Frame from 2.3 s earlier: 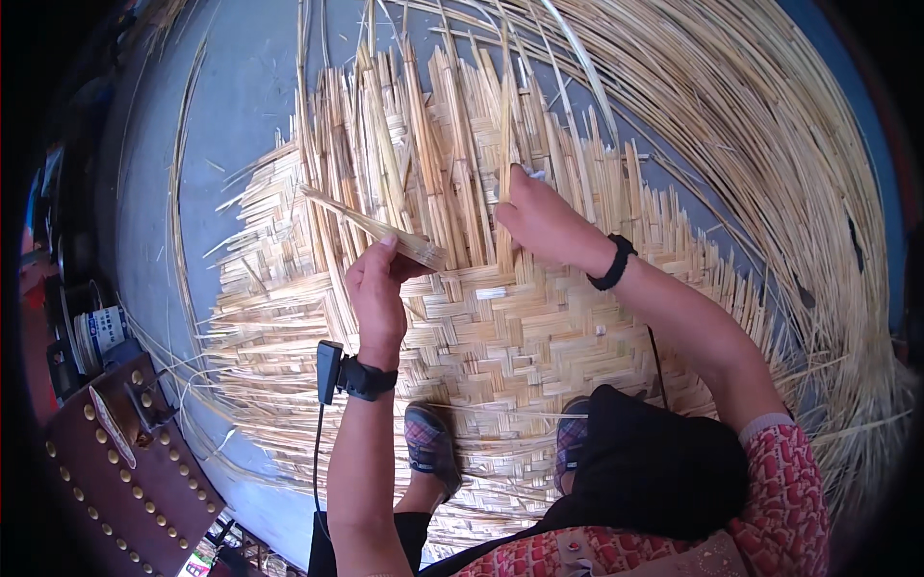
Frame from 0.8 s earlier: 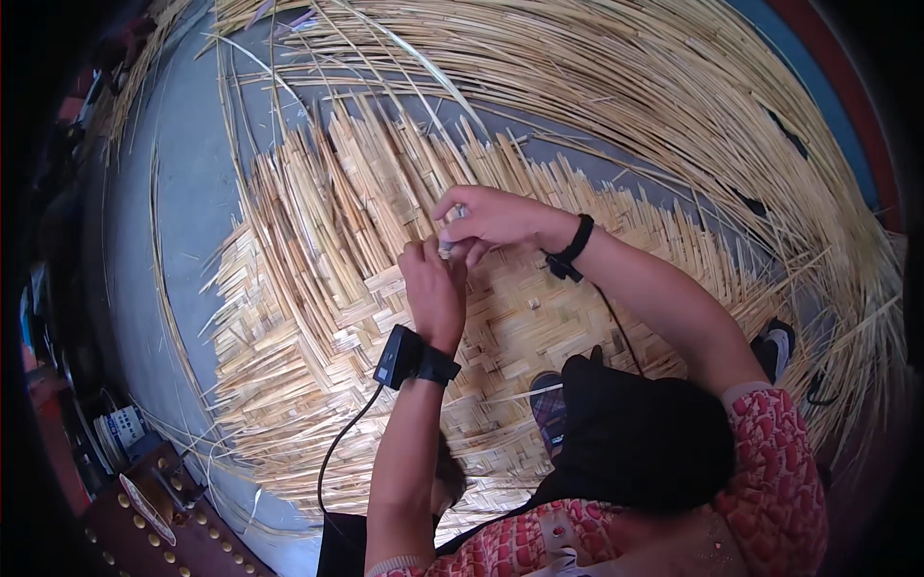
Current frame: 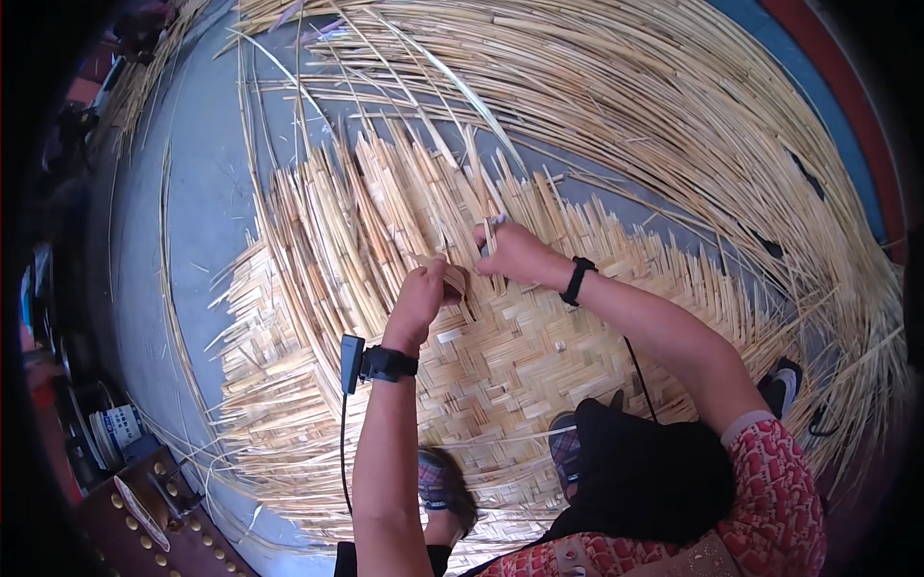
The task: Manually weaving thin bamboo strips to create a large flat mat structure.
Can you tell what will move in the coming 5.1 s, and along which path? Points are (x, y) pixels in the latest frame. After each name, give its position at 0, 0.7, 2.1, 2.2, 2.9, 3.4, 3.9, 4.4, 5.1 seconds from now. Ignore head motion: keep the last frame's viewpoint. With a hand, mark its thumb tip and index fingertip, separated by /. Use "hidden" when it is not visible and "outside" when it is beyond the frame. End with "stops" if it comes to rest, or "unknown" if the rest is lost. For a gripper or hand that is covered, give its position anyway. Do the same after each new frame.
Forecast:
thin bamboo strip: hidden hidden (477, 290) (510, 322) (561, 361) (540, 314) (518, 266) (469, 266) (555, 260)
left hand: (442, 250)/(460, 270) (468, 261)/(467, 259) (517, 334)/(507, 291) (497, 327)/(499, 310) (527, 321)/(522, 318) (523, 343)/(531, 330) (475, 263)/(461, 269) (435, 273)/(424, 260) (475, 284)/(472, 276)
right hand: (480, 264)/(484, 248) (589, 254)/(586, 232) (531, 321)/(526, 324) (529, 335)/(523, 332) (559, 348)/(556, 353) (566, 348)/(564, 333) (572, 264)/(565, 259) (504, 261)/(504, 253) (628, 243)/(632, 242)

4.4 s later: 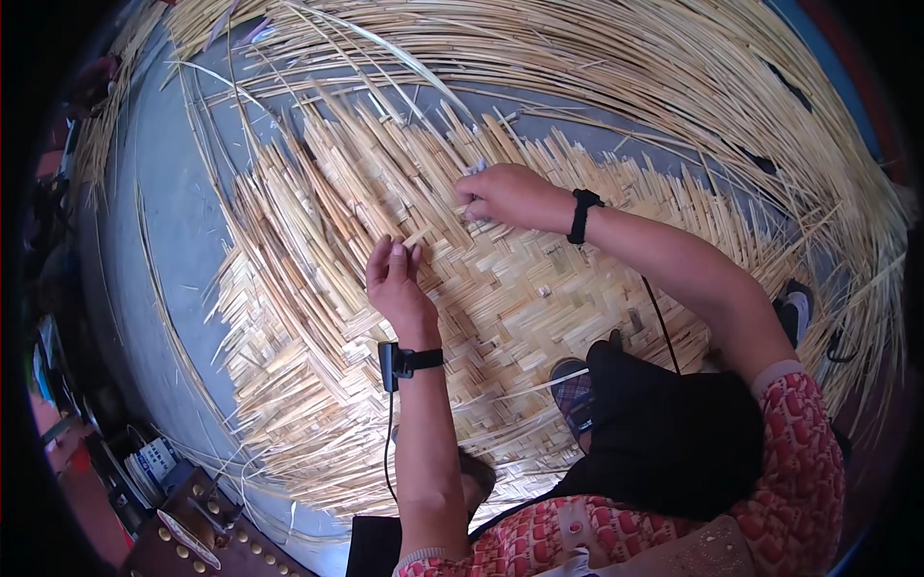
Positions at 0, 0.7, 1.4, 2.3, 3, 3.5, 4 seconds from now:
dark curved knife: (615, 340) (615, 340) (615, 340) (615, 340) (615, 340) (615, 375) (595, 354)
pale tapered bamboo strip: hidden hidden hidden hidden (381, 73) (367, 86) (392, 88)
thin bamboo strip: (436, 226) (526, 204) hidden hidden hidden hidden hidden
short bamboo sliver: hidden hidden hidden (491, 273) (557, 297) hidden hidden
left hand: (403, 240)/(392, 229) (449, 243)/(444, 235) (474, 174)/(483, 171) (467, 266)/(465, 254) (494, 255)/(495, 252) (422, 147)/(417, 131) (428, 134)/(426, 118)
right hand: (471, 215)/(470, 207) (601, 174)/(606, 173) (542, 244)/(548, 243) (523, 276)/(524, 277) (543, 278)/(544, 278) (604, 341)/(597, 329) (605, 381)/(608, 363)

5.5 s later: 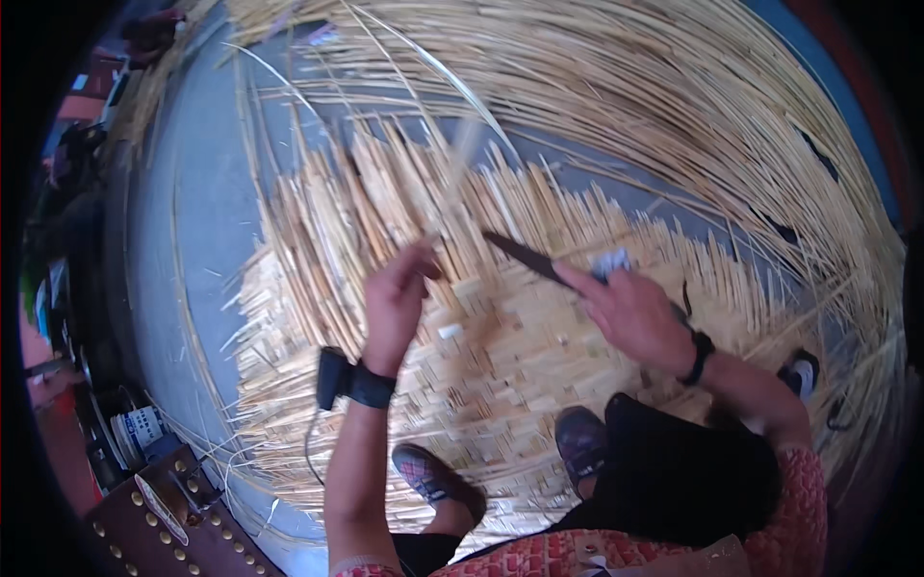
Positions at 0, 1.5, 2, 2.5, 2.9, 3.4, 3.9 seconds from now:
dark curved knife: (537, 263) (597, 361) stops
pale tapered bamboo strip: (459, 166) (539, 274) (586, 265) (596, 254) (603, 247) (585, 223) hidden
left hand: (422, 267)/(431, 242) (487, 289)/(481, 288) (490, 284)/(477, 268) (605, 239)/(602, 239) (556, 253)/(543, 231) (554, 272)/(545, 263) (525, 254)/(538, 238)
right hand: (586, 307)/(565, 272) (560, 264)/(570, 258) (644, 233)/(642, 230) (627, 234)/(628, 227) (571, 366)/(565, 351) (593, 276)/(592, 273) (571, 226)/(569, 213)

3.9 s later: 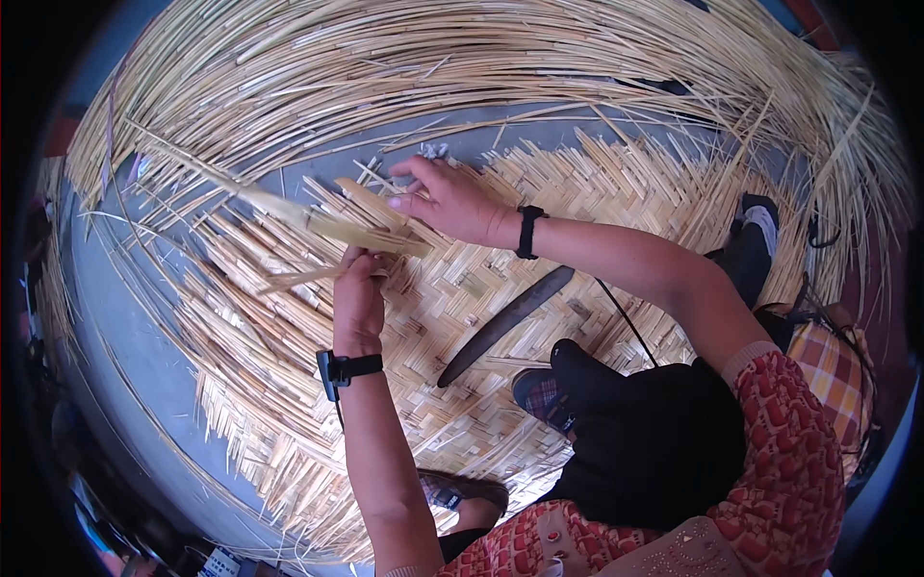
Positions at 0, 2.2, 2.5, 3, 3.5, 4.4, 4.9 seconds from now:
left hand: (377, 258)/(384, 232) (427, 244)/(430, 226) (436, 251)/(441, 239) (388, 208)/(388, 197) (351, 232)/(345, 239) (443, 373)/(434, 368) (447, 423)/(440, 420)
right hand: (398, 208)/(393, 194) (438, 167)/(456, 161) (415, 197)/(410, 191) (422, 204)/(418, 190) (446, 216)/(411, 199) (567, 346)/(562, 341) (521, 324)/(504, 323)

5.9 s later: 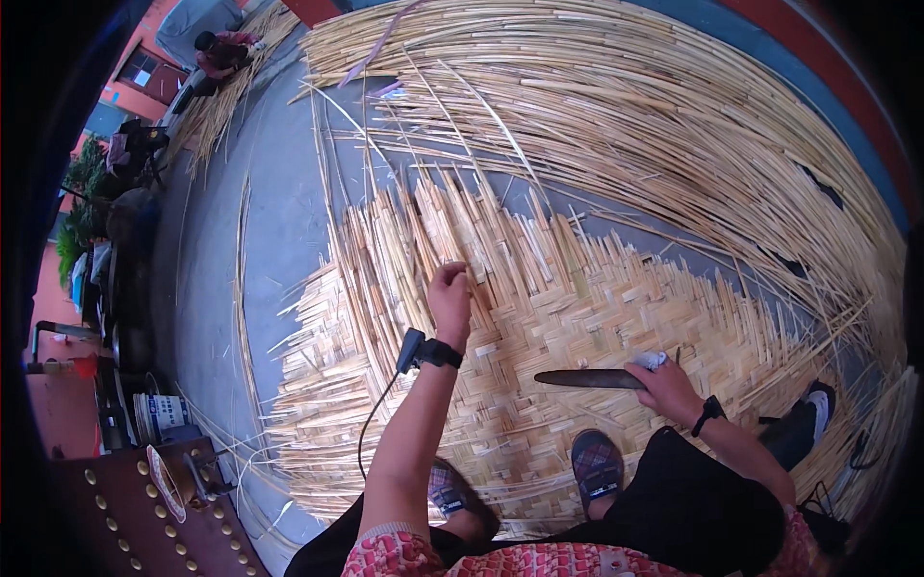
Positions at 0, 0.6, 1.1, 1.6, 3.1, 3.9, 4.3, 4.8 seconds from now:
dark curved knife: (599, 378) (602, 379) (609, 385) (519, 309) (545, 448) stops
long flat bamboo strip: (332, 216) (332, 216) (323, 267) (273, 219) (488, 233) (508, 217) (438, 235) (423, 316)
left hand: (462, 276)/(464, 267) (358, 305)/(353, 301) (357, 297)/(359, 309) (240, 155)/(254, 153) (503, 345)/(507, 339) (451, 288)/(448, 280) (418, 291)/(411, 276) (475, 319)/(455, 303)
right hand: (639, 393)/(629, 369) (640, 394)/(631, 368) (634, 401)/(629, 373) (534, 320)/(528, 295) (506, 325)/(506, 307) (546, 285)/(541, 277) (483, 289)/(477, 286) (550, 283)/(538, 261)

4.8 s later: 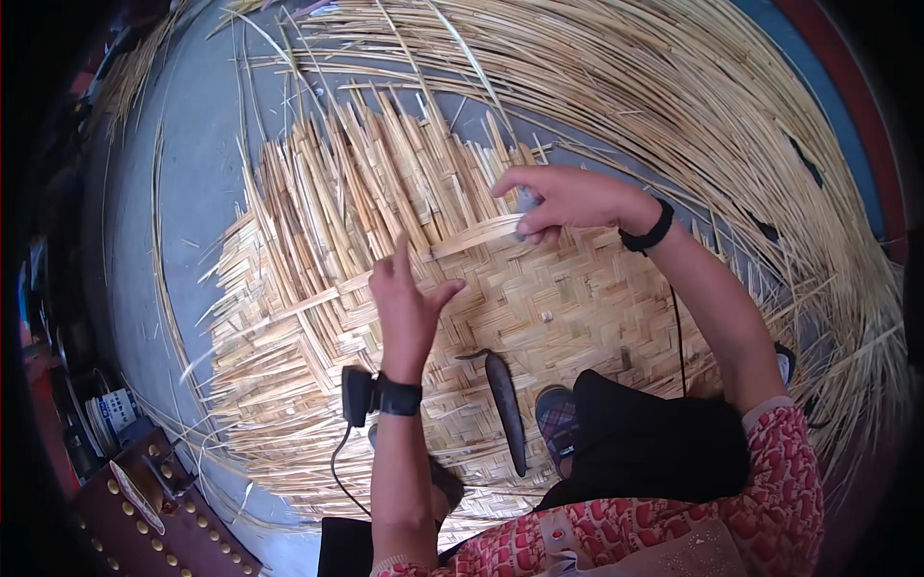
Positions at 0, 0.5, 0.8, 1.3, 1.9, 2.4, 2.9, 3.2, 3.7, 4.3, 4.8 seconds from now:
long flat bamboo strip: (361, 280) (334, 289) (334, 289) (512, 223) (340, 294) (340, 294) hidden hidden hidden hidden hidden
left hand: (423, 269)/(397, 250) (388, 230)/(404, 229) (417, 232)/(413, 220) (475, 261)/(467, 226) (468, 202)/(482, 206) (420, 269)/(419, 237) (412, 283)/(421, 246) (436, 275)/(450, 236) (542, 237)/(556, 230) (524, 189)/(500, 180) (523, 295)/(527, 283)
right hand: (517, 229)/(500, 200) (435, 204)/(453, 193) (469, 203)/(483, 182) (540, 213)/(551, 212) (511, 212)/(513, 184) (544, 207)/(548, 195) (536, 209)/(533, 208) (577, 215)/(577, 207) (567, 185)/(563, 173) (571, 179)/(571, 158) (571, 336)/(571, 328)

